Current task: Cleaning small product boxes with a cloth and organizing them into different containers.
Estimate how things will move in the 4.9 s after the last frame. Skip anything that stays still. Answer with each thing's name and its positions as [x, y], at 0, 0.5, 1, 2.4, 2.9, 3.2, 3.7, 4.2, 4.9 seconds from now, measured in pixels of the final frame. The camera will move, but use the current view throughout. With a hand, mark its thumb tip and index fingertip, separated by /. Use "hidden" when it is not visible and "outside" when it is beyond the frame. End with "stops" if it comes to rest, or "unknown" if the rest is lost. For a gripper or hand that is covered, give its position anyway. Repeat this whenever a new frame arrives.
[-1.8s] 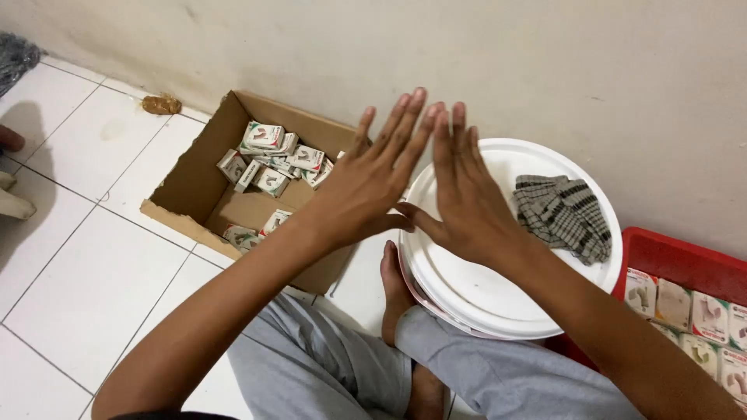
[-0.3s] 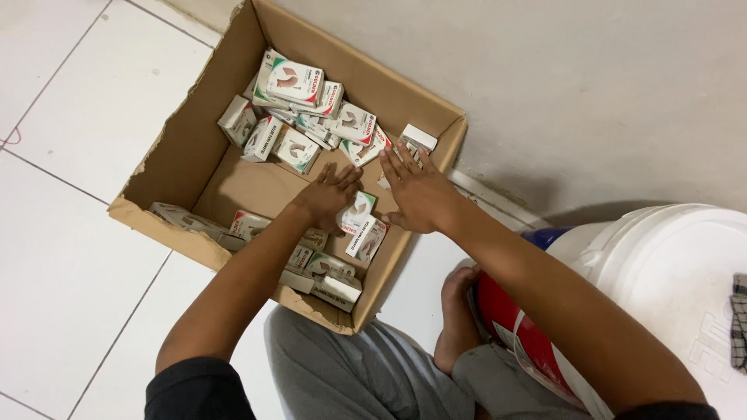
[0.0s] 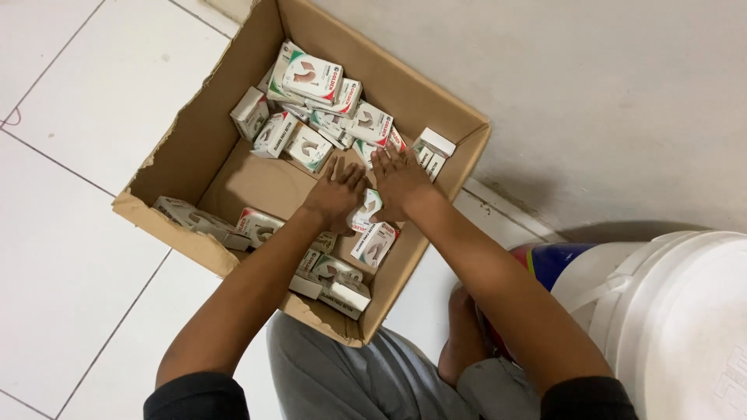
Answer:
small white Golden product box: [366, 209] [358, 191] [359, 187] [559, 205] outside outside outside outside outside
left hand: [352, 236]/[365, 183] [355, 222]/[340, 156] [365, 213]/[341, 164] [541, 261]/[520, 155] outside outside outside outside outside
right hand: [375, 223]/[374, 158] [358, 197]/[375, 160] [366, 218]/[374, 163] [570, 278]/[604, 187] outside outside outside outside outside

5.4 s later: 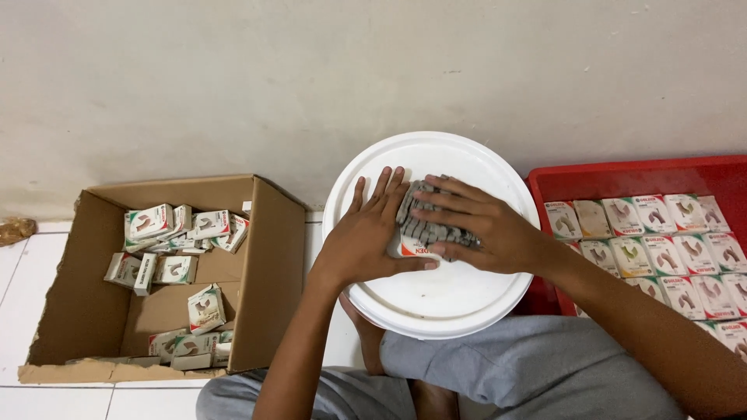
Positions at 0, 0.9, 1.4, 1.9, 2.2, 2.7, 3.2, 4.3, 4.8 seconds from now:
gray checked cloth: [438, 217] [440, 208] [444, 204] [437, 220] [440, 213] [439, 207] [434, 236] [441, 207] [446, 202]
left hand: [433, 272]/[410, 186] [438, 275]/[409, 185] [438, 278]/[410, 187] [432, 274]/[415, 189] [439, 276]/[410, 184] [436, 276]/[409, 182] [406, 271]/[408, 181] [438, 274]/[406, 182] [440, 277]/[411, 188]
right hand: [432, 249]/[413, 218] [430, 242]/[412, 210] [437, 236]/[423, 193] [434, 257]/[412, 226] [435, 250]/[416, 216] [434, 243]/[416, 205] [431, 281]/[407, 253] [433, 247]/[416, 207] [438, 235]/[427, 191]

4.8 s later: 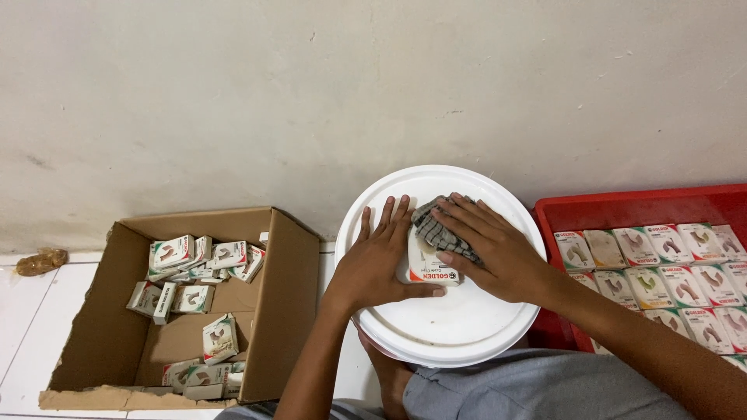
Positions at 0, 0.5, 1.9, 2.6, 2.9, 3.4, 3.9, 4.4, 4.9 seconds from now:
gray checked cloth: [451, 228] [443, 264] [446, 260] [449, 226] [446, 263] [451, 232] [452, 226] [470, 214] [483, 211]
left hand: [446, 298]/[417, 214] [418, 295]/[416, 209] [408, 290]/[412, 207] [445, 297]/[412, 210] [407, 285]/[416, 204] [446, 296]/[413, 207] [446, 295]/[420, 213] [432, 309]/[402, 203] [420, 307]/[409, 210]
right hand: [443, 258]/[432, 217] [439, 308]/[414, 282] [438, 303]/[411, 278] [441, 261]/[429, 219] [438, 311]/[414, 276] [440, 272]/[424, 230] [444, 256]/[430, 222] [460, 246]/[452, 208] [445, 291]/[437, 213]

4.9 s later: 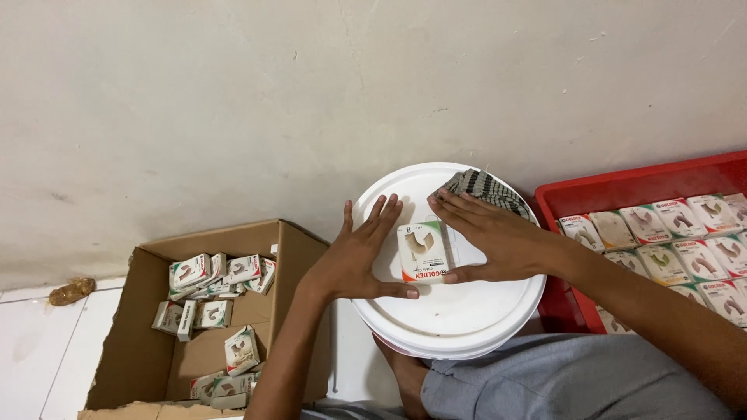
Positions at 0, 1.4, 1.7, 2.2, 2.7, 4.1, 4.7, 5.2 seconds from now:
gray checked cloth: [482, 196] [482, 196] [482, 196] [482, 196] [459, 201] [441, 243] [439, 244] [438, 236]
left hand: [421, 300]/[404, 209] [408, 250]/[385, 244] [409, 267]/[395, 247] [417, 297]/[383, 225] [437, 287]/[413, 212] [430, 288]/[407, 211] stops
right hand: [445, 283]/[432, 209] [446, 256]/[435, 245] [423, 280]/[433, 241] [438, 290]/[429, 229] [460, 213]/[453, 197] [437, 307]/[410, 256] [435, 312]/[407, 254] [431, 297]/[408, 240]

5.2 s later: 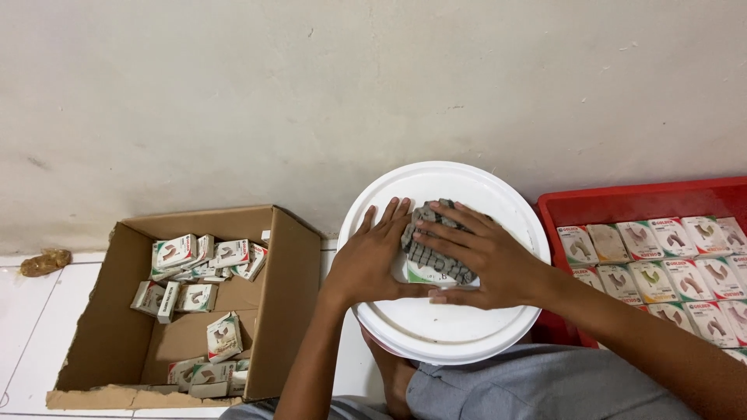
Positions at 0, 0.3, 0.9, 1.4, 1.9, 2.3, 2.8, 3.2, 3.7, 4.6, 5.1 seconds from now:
small white Golden product box: [430, 255] hidden hidden hidden [432, 251] [421, 254] [419, 253] [419, 253] [408, 236] [412, 274] [413, 249]
gray checked cloth: [445, 240] [442, 259] [443, 257] [445, 257] [464, 212] [478, 207] stops
left hand: [434, 297]/[416, 216] [418, 298]/[414, 214] [422, 299]/[416, 212] [421, 295]/[412, 213] [440, 298]/[416, 214] [432, 300]/[405, 217] [408, 302]/[394, 215] [408, 303]/[398, 218] [389, 268]/[391, 194] [396, 275]/[380, 264] [404, 287]/[390, 222]
right hand: [431, 302]/[413, 242] [436, 326]/[410, 271] [437, 324]/[410, 269] [438, 325]/[410, 273] [453, 232]/[441, 206] [452, 234]/[435, 204] [434, 285]/[427, 213] [440, 300]/[429, 216] [436, 259]/[422, 199] [424, 291]/[424, 271] [429, 286]/[431, 228]

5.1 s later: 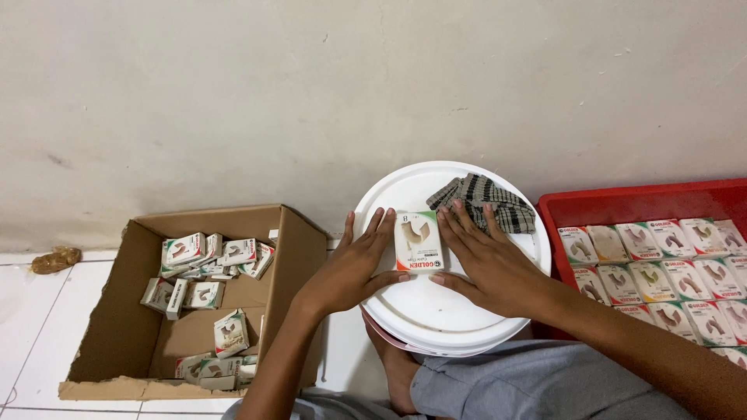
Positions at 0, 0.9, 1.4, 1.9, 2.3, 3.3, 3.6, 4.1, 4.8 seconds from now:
gray checked cloth: [482, 204] [462, 199] [435, 238] [438, 229] [441, 227] [438, 225] [443, 233] [448, 224] [449, 223]
left hand: [411, 276]/[398, 215] [436, 284]/[405, 206] [426, 284]/[407, 204] [433, 281]/[409, 205] stops
right hand: [434, 276]/[436, 221] [472, 213]/[463, 191] [433, 273]/[413, 251] [429, 273]/[417, 233] [429, 272]/[411, 230] [435, 269]/[418, 220] [436, 285]/[412, 237] [436, 264]/[419, 217] [436, 258]/[418, 217]

